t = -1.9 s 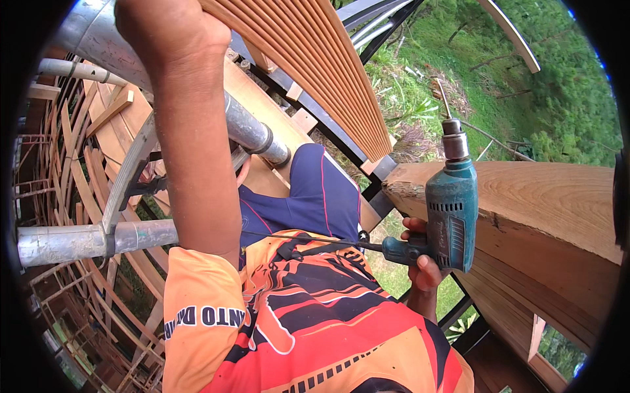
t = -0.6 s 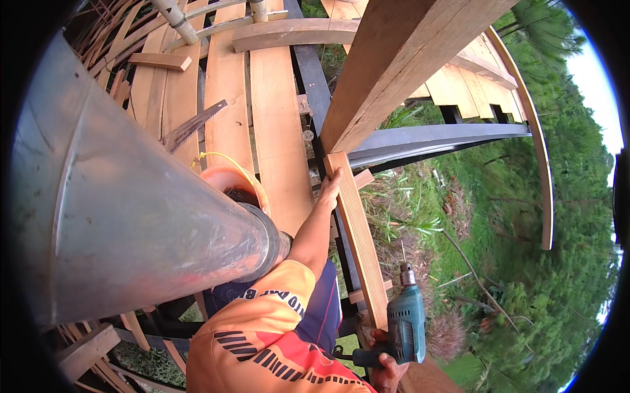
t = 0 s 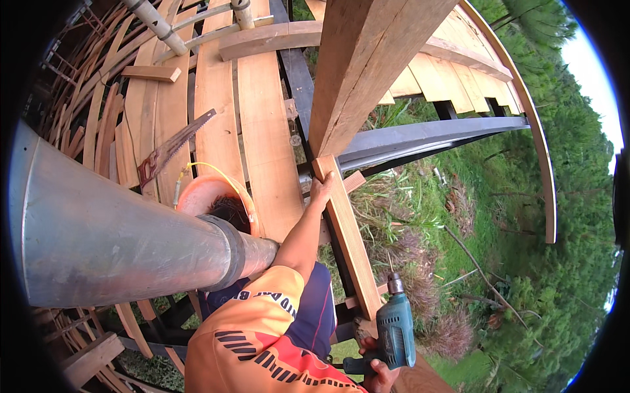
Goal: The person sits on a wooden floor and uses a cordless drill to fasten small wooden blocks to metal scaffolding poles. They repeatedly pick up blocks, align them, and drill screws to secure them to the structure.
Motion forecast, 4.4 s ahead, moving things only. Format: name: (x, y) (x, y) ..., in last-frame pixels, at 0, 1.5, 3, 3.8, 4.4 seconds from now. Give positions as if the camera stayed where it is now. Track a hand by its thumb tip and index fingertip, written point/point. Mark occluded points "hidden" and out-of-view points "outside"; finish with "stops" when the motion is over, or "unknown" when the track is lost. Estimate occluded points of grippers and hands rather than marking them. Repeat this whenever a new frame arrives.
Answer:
teal electric drill: (396, 329) (364, 338) (354, 319) (370, 315) (376, 323)
left hand: (333, 172)/(321, 176) (312, 290)/(316, 274) (330, 242)/(319, 237) (339, 204)/(324, 218) (331, 203)/(328, 214)
right hand: (374, 360)/(385, 334) (350, 365)/(350, 339) (349, 343)/(339, 326) (361, 337)/(351, 322) (362, 350)/(360, 329)

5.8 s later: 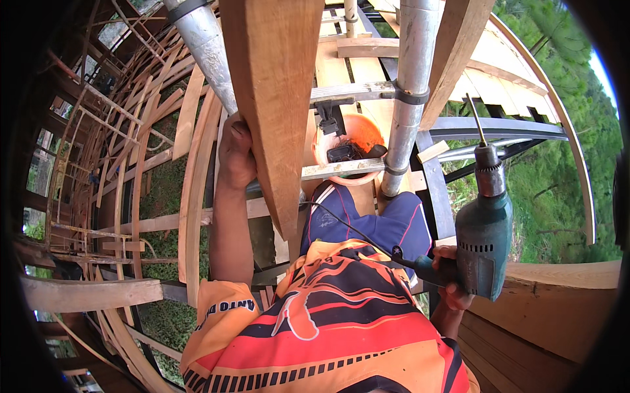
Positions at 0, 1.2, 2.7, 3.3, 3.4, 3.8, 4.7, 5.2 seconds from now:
teal electric drill: (483, 239) (369, 212) (368, 216) (366, 220) (367, 223) (355, 218) (348, 213) (354, 214)
long grooved wooden block: (274, 98) (314, 153) (325, 137) (329, 134) stops
left hand: (231, 129)/(273, 107) (320, 133)/(322, 118) (333, 143)/(327, 120) (334, 145)/(327, 122) (333, 146)/(327, 123) (333, 143)/(327, 123) (334, 148)/(325, 128) (333, 144)/(326, 129)
right hand: (449, 294)/(444, 252) (355, 258)/(393, 211) (356, 259)/(398, 203) (352, 259)/(391, 212) (352, 263)/(390, 217) (352, 246)/(374, 212) (359, 231)/(362, 211) (365, 230)/(367, 211)

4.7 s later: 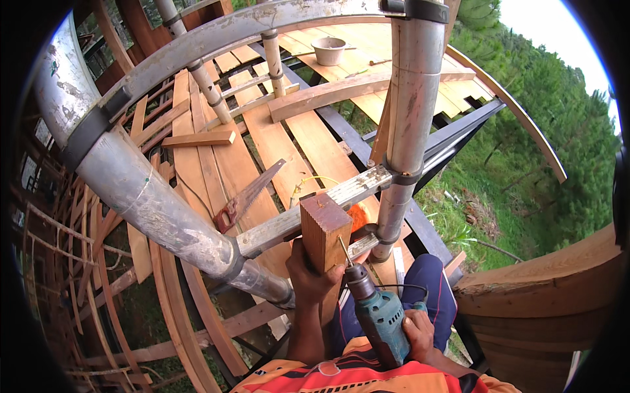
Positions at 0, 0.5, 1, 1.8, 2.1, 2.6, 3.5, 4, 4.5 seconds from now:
teal electric drill: (381, 320) (386, 318) (392, 316) (396, 314) (393, 314) (391, 313) (390, 309) (392, 311) (385, 294)
long grooved wooden block: (326, 244) (327, 244) (329, 242) (333, 243) (330, 243) (328, 243) (330, 241) (332, 243) (319, 260)
left hand: (342, 266)/(317, 238) (344, 265)/(319, 240) (347, 266)/(320, 243) (348, 269)/(321, 246) (345, 270)/(321, 245) (345, 268)/(321, 248) (346, 268)/(319, 248) (347, 269)/(320, 248) (295, 250)/(282, 234)
right hand: (396, 328)/(399, 318) (400, 324)/(403, 315) (403, 323)/(408, 312) (402, 326)/(412, 310) (401, 325)/(411, 309) (400, 321)/(407, 307) (399, 316)/(405, 303) (401, 317)/(406, 303) (394, 305)/(406, 287)

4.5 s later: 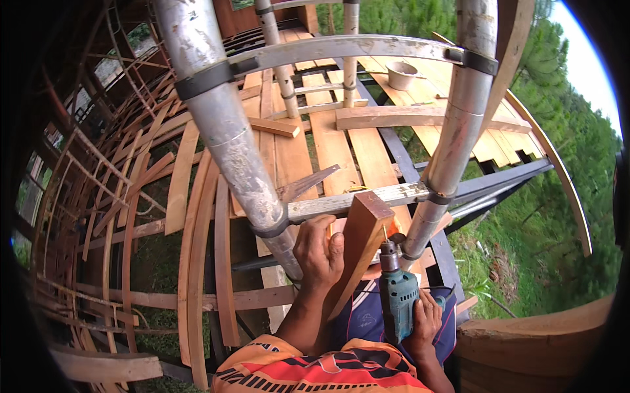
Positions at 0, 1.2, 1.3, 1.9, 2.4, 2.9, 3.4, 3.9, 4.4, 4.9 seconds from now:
teal electric drill: (399, 300) (386, 317) (387, 316) (389, 309) (372, 302) (367, 301) (363, 301) (361, 306) (412, 303) hidden
long grooved wooden block: (358, 246) (370, 235) (372, 233) (371, 232) (355, 236) (354, 233) (353, 231) (354, 230) (347, 237) (295, 271)
left hand: (343, 230)/(334, 216) (358, 209)/(355, 191) (361, 210)/(354, 191) (362, 210)/(354, 190) (357, 269)/(339, 241) (365, 264)/(345, 241) (362, 263)/(342, 242) (357, 266)/(340, 242) (365, 264)/(336, 235) (333, 284)/(294, 267)
right hand: (402, 314)/(419, 297) (390, 329)/(398, 310) (391, 327)/(403, 309) (391, 322)/(409, 304) (363, 328)/(396, 299) (350, 326)/(390, 296) (345, 330)/(378, 299) (350, 334)/(371, 310) (390, 315)/(376, 309) (397, 246)/(381, 243)

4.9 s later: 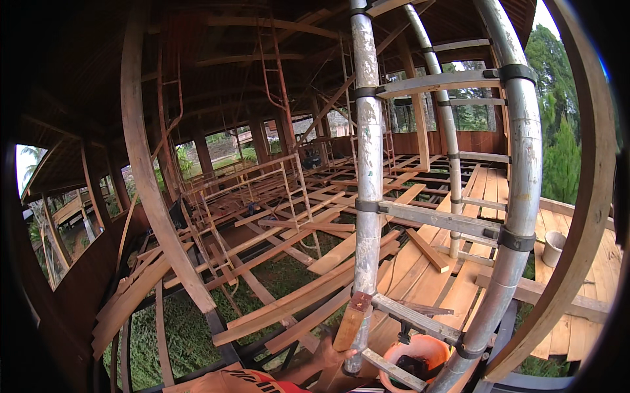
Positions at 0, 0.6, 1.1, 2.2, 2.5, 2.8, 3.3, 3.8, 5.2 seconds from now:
long grooved wooden block: (349, 326) (278, 317) outside outside (389, 389) (296, 299) (368, 331) (414, 358) (418, 359)
left hand: (359, 351)/(351, 326) (227, 284)/(250, 277) (288, 352)/(297, 359) outside (347, 386)/(357, 379) (268, 301)/(316, 294) (344, 334)/(382, 333) (404, 340)/(424, 353) (416, 337)/(438, 349)
right hand: (425, 378)/(419, 370) (429, 387)/(424, 377) outside outside outside outside outside outside outside

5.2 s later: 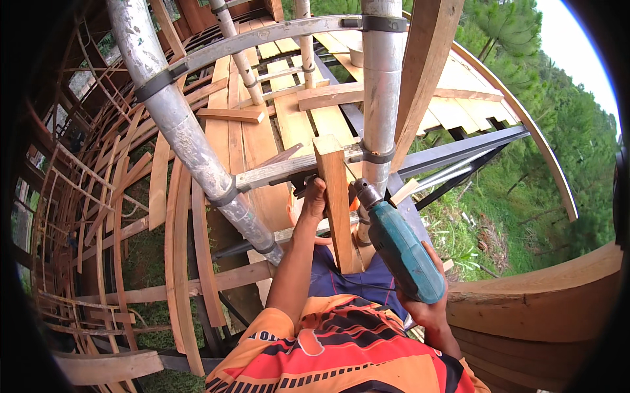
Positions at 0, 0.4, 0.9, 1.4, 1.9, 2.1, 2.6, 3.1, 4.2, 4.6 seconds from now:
teal electric drill: (402, 248) (406, 246) (405, 250) (401, 254) (407, 273) (402, 268) (402, 259) (401, 261) (395, 270) (387, 275)
long grooved wooden block: (337, 201) (345, 199) (346, 201) (346, 198) (351, 199) (350, 201) (348, 202) (349, 201) (351, 198) (355, 198)
left hand: (317, 185)/(339, 179) (328, 178)/(351, 171) (325, 175)/(349, 175) (324, 174)/(354, 169) (335, 188)/(352, 182) (339, 187)/(350, 180) (347, 185)/(353, 184) (351, 189)/(352, 184) (336, 184)/(354, 183) (348, 186)/(350, 179)
right hand: (400, 293)/(421, 246) (401, 292)/(426, 245) (397, 292)/(425, 245) (394, 295)/(422, 245) (393, 306)/(427, 257) (390, 303)/(421, 254) (394, 292)/(422, 252) (394, 295)/(423, 256) (381, 310)/(417, 262) (375, 301)/(408, 264)

